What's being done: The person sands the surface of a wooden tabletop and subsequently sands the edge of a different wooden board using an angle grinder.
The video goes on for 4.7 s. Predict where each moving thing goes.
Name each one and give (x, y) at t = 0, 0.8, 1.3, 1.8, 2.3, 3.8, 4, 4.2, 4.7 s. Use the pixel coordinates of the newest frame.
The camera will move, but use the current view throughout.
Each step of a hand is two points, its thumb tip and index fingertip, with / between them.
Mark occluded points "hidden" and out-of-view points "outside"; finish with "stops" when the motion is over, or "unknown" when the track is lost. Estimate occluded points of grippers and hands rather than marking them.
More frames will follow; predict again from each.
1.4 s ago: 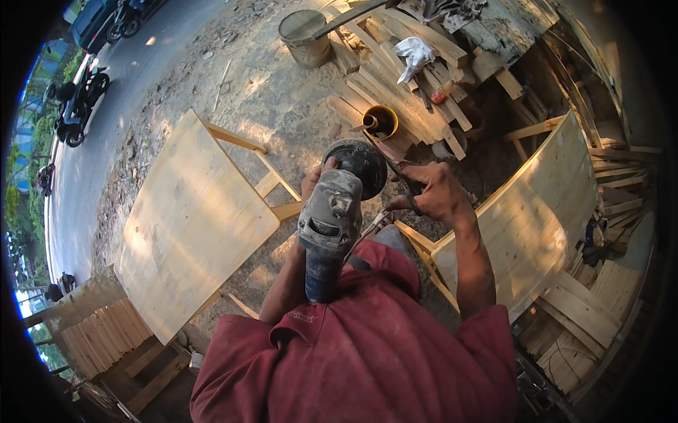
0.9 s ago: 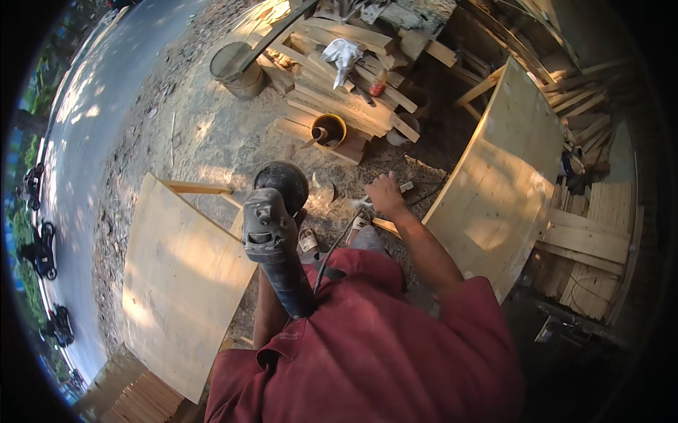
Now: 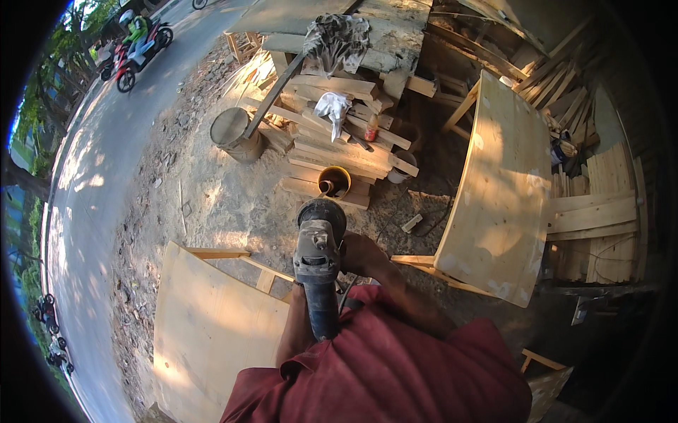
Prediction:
angle grinder with sanding disc: (318, 262) (352, 159) (364, 124) (342, 132) (339, 128) (183, 354) (189, 366) (219, 401) (240, 419)
metal scissors: hidden hidden hidden (373, 124) (356, 141) (356, 141) (356, 141) (356, 141) hidden
black power cord: (346, 293) (346, 293) (346, 293) (346, 293) (346, 293) (393, 223) (447, 231) (430, 298) outside
left hand: (334, 241)/(326, 232) (365, 151)/(359, 143) (376, 117)/(370, 112) (344, 113)/(349, 121) (305, 116)/(330, 115) (150, 341)/(140, 312) (160, 354)/(149, 325) (190, 389)/(177, 365) (224, 413)/(211, 394)
right hand: (323, 263)/(336, 246) (367, 172)/(355, 155) (396, 113)/(373, 120) (384, 101)/(381, 106) (376, 168)/(382, 178) (399, 220)/(394, 237) (450, 243)/(439, 259) (435, 328)/(435, 335) outside

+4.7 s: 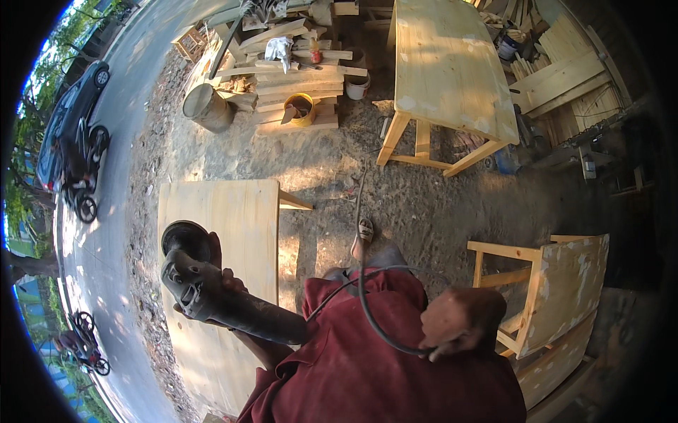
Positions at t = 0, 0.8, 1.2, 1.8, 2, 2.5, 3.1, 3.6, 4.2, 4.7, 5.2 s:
angle grinder with sanding disc: (220, 298) (280, 418) outside (409, 384) (436, 328) (480, 269) (484, 369) (512, 388) (521, 378) outside outside
black power cord: (397, 345) (467, 382) (450, 420) (468, 411) (468, 399) outside hidden hidden outside outside hidden
left hand: (196, 281)/(185, 265) (263, 411)/(248, 400) outside (401, 371)/(427, 367) (436, 303)/(449, 313) (490, 237)/(495, 249) (506, 340)/(501, 364) (542, 369)/(525, 385) (545, 374)/(535, 367) outside unknown
right hand: (435, 361)/(428, 348) (468, 386)/(464, 386) (451, 407)/(446, 406) (456, 400)/(451, 398) (446, 398)/(442, 398) outside unknown

